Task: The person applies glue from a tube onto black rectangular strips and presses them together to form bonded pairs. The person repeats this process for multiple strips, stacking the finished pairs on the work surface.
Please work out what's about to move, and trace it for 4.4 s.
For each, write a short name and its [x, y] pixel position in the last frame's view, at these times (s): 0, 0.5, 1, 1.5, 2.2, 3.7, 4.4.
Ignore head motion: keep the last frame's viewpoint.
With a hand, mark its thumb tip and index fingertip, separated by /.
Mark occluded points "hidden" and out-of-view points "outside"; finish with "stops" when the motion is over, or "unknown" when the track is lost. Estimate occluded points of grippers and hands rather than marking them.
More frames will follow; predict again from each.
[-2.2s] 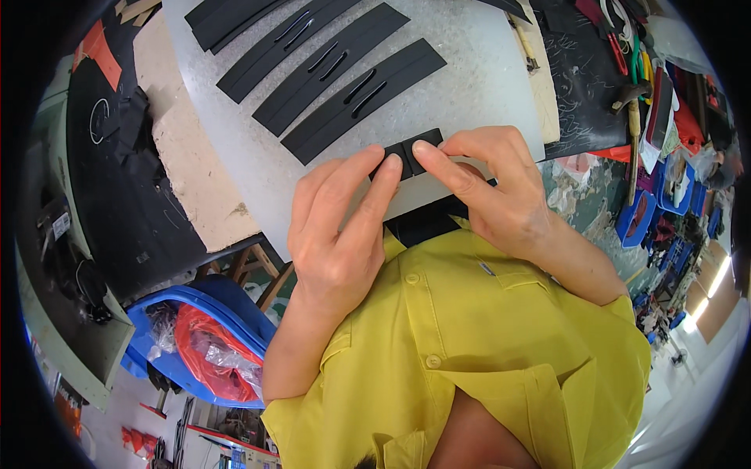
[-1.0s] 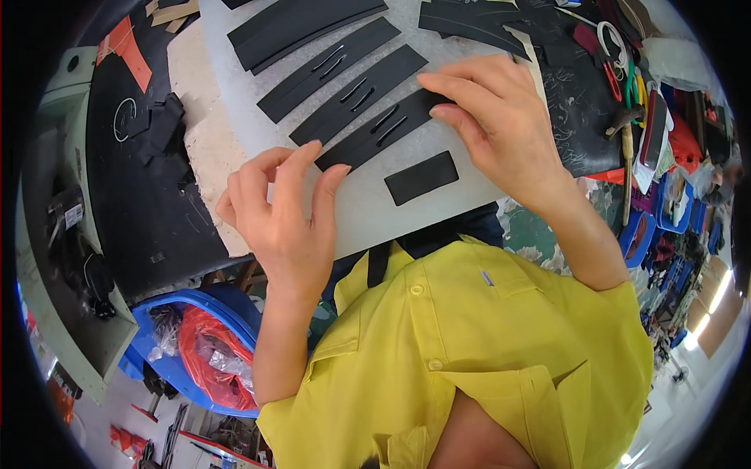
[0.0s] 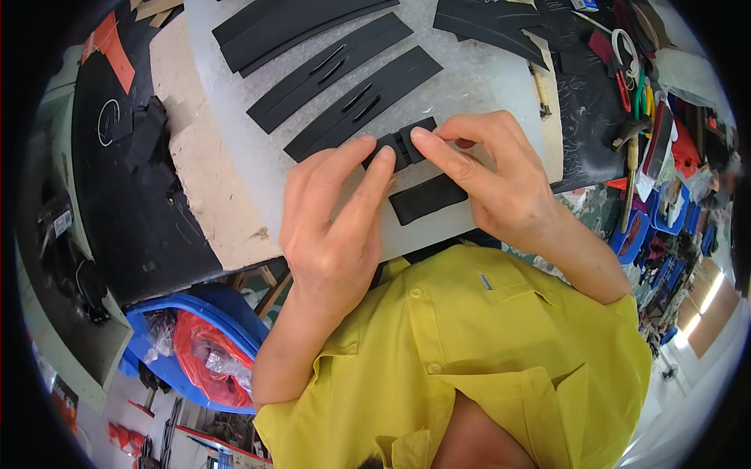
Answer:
black rectangular strip: [361, 102] [361, 102] [361, 102] [361, 102] [364, 122] [362, 99] [359, 97]
left hand: [374, 186]/[386, 151] [374, 186]/[386, 151] [370, 193]/[372, 162] [376, 202]/[381, 169] [314, 163]/[304, 156] [337, 151]/[345, 109] [345, 150]/[345, 112]
right hand: [472, 169]/[416, 136] [461, 176]/[414, 141] [449, 178]/[423, 138] [443, 185]/[423, 152] [437, 84]/[421, 64] [431, 129]/[383, 83] [432, 121]/[377, 92]

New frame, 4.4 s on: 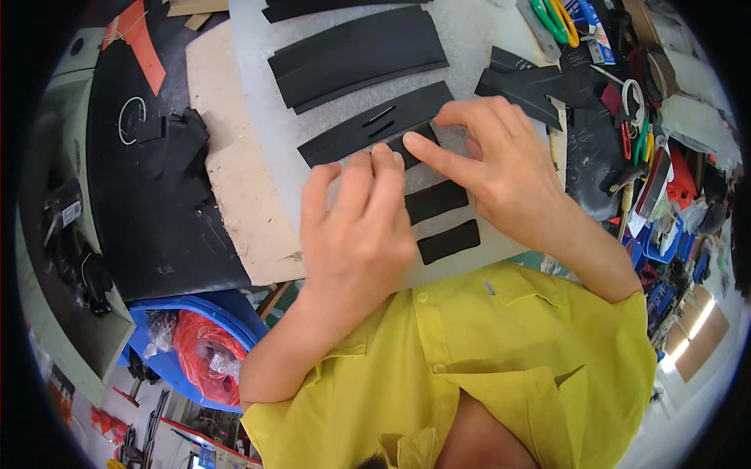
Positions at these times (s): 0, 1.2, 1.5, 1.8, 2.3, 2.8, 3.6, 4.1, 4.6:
black rectangular strip: [402, 148] [407, 174] [407, 174] [407, 174] [407, 174] [407, 174] hidden hidden hidden
black rectangular strip: hidden hidden hidden hidden hidden hidden hidden [356, 91] [392, 172]
left hand: [382, 191]/[388, 158] [358, 153]/[366, 124] [354, 159]/[365, 124] [354, 158]/[367, 124] [357, 158]/[359, 125] [342, 152]/[360, 121] [152, 201]/[133, 196] [285, 127]/[287, 99] [317, 133]/[319, 106]
right hand: [459, 172]/[418, 144] [451, 140]/[398, 105] [447, 144]/[389, 106] [441, 148]/[391, 109] [419, 157]/[397, 113] [430, 140]/[412, 115] [210, 184]/[171, 153] [418, 112]/[398, 93] [442, 164]/[433, 151]

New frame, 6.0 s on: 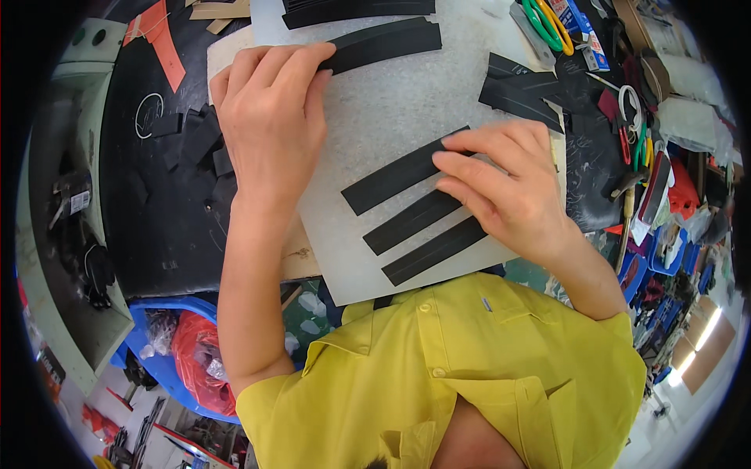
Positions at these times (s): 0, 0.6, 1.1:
black rectangular strip: [375, 42] [376, 122] [376, 122]
small white glue bottle: [495, 6] [542, 63] [578, 128]
left hand: [316, 75]/[328, 53] [410, 245]/[387, 186] [430, 324]/[420, 268]
right hand: [450, 188]/[444, 172] [485, 20]/outside [550, 137]/[553, 101]

